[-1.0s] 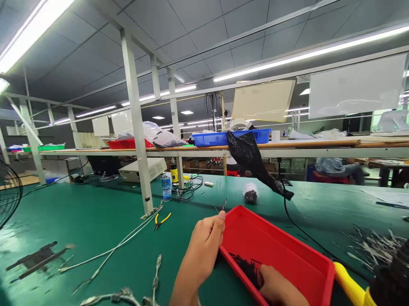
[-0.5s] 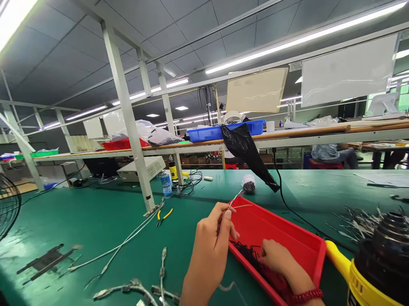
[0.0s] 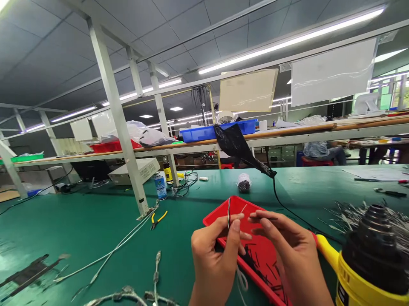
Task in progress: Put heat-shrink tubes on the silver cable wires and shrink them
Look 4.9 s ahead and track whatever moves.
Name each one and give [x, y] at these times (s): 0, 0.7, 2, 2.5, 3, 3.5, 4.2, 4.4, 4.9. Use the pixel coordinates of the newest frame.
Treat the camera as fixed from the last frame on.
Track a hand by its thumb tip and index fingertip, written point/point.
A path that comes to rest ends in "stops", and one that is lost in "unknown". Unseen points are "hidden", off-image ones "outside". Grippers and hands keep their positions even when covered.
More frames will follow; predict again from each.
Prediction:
silver cable: [236, 265] [248, 278] [251, 277] [252, 280] [251, 275] [259, 261] [250, 244] [253, 244] [238, 259]
black heat-shrink tube: [262, 219] [273, 220] [265, 227] [263, 226] [274, 217] [278, 213] [265, 205] [269, 205] [258, 203]
left hand: [239, 221]/[248, 221] [252, 239]/[262, 237] [260, 239]/[257, 206] [264, 242]/[255, 200] [269, 243]/[269, 235] [268, 237]/[276, 258] [257, 226]/[259, 242] [258, 225]/[260, 240] [249, 219]/[256, 237]
right hand: [260, 223]/[255, 216] [278, 216]/[275, 216] [255, 230]/[263, 247] [255, 232]/[263, 248] [264, 221]/[271, 236] [277, 212]/[265, 209] [269, 210]/[269, 220] [269, 210]/[269, 217] [270, 222]/[255, 207]

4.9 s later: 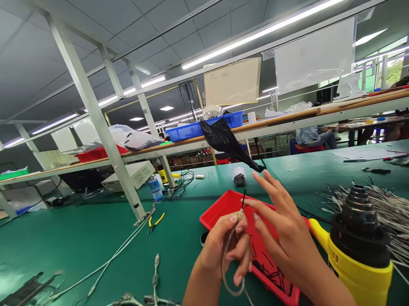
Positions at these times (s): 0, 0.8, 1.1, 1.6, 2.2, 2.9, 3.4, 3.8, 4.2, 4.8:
silver cable: [224, 259] [244, 279] [238, 273] [244, 283] [251, 288] [250, 287] [250, 289] [246, 275] [250, 281] [252, 283]
black heat-shrink tube: [243, 198] [253, 204] [243, 191] [250, 198] [259, 200] [256, 201] [256, 200] [250, 200] [255, 201] [253, 200]
left hand: [235, 215]/[242, 234] [247, 221]/[254, 204] [236, 215]/[242, 205] [244, 217]/[248, 210] [250, 219]/[252, 205] [249, 219]/[251, 204] [249, 219]/[251, 205] [244, 216]/[246, 201] [248, 218]/[249, 204] [247, 218]/[248, 203]
right hand: [255, 217]/[240, 203] [245, 216]/[236, 226] [252, 209]/[254, 208] [247, 204]/[248, 203] [253, 199]/[255, 205] [253, 201]/[253, 204] [253, 202]/[254, 206] [248, 203]/[246, 206] [251, 201]/[251, 208] [252, 202]/[251, 207]

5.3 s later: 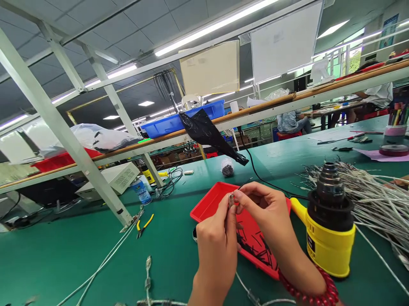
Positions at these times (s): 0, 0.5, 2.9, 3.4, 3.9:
silver cable: [238, 275] [238, 274] [303, 153] [302, 159] [311, 158]
black heat-shrink tube: [239, 191] [237, 192] [316, 147] [316, 155] [326, 153]
left hand: [233, 210]/[234, 193] [233, 210]/[233, 193] [301, 159]/[296, 169] [300, 165]/[296, 174] [309, 165]/[302, 172]
right hand: [233, 194]/[235, 199] [236, 190]/[236, 199] [282, 192]/[262, 180] unknown

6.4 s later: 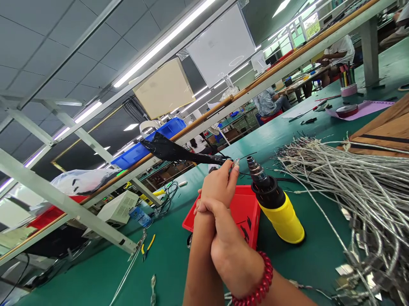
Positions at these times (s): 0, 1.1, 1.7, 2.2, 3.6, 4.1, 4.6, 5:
silver cable: [236, 163] [228, 168] [229, 168] [225, 170] [238, 160] [238, 158] [239, 163] [234, 164]
black heat-shrink tube: [246, 156] [238, 161] [239, 160] [234, 162] [248, 153] [249, 150] [251, 156] [245, 160]
left hand: [236, 168]/[236, 177] [229, 173]/[229, 181] [229, 171]/[229, 179] [225, 174]/[225, 183] [238, 164]/[236, 173] [238, 163]/[238, 173] [233, 162]/[236, 176] [233, 165]/[235, 168]

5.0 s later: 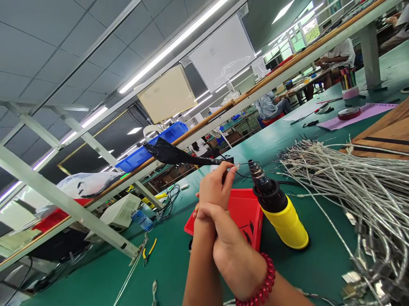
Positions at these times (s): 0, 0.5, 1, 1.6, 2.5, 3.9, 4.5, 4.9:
silver cable: [235, 167] [230, 167] [228, 170] [225, 169] [240, 165] [238, 169] [228, 164] [227, 162]
black heat-shrink tube: [246, 163] [241, 161] [237, 162] [231, 158] [250, 155] [248, 159] [241, 159] [239, 157]
left hand: [234, 168]/[236, 171] [233, 171]/[230, 173] [229, 172]/[225, 164] [225, 171]/[227, 171] [240, 165]/[241, 169] [238, 169]/[236, 172] [230, 163]/[225, 165] [226, 162]/[223, 162]
right hand: [199, 209]/[203, 209] [198, 208]/[202, 211] [196, 211]/[198, 209] [192, 213]/[195, 213] [203, 202]/[208, 204] [201, 211]/[198, 204] [207, 208]/[188, 178] [198, 217]/[186, 189]

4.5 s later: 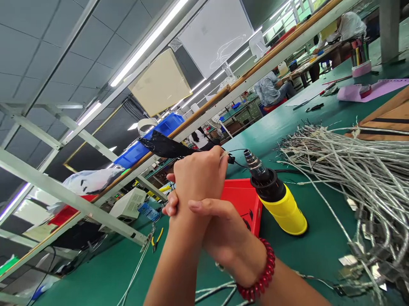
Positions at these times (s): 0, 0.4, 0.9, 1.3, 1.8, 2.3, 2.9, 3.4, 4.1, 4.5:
silver cable: [222, 156] [220, 154] [222, 155] [220, 155] [219, 155] [224, 156] [228, 157] [240, 156] [232, 161] [228, 163]
black heat-shrink tube: [235, 150] [233, 148] [236, 149] [233, 149] [231, 146] [238, 147] [243, 149] [246, 141] [241, 155] [236, 154]
left hand: [224, 155]/[219, 157] [220, 155]/[216, 155] [220, 156]/[220, 154] [219, 156]/[217, 154] [219, 158]/[216, 160] [225, 157]/[222, 160] [229, 158]/[226, 159] [238, 156]/[233, 171] [231, 157]/[216, 169] [226, 160]/[214, 174]
right hand: [192, 206]/[175, 174] [183, 216]/[172, 186] [185, 213]/[175, 182] [181, 217]/[171, 186] [179, 215]/[170, 188] [188, 203]/[177, 182] [189, 201]/[184, 182] [191, 193]/[189, 176] [188, 193]/[183, 178] [179, 203]/[173, 184]

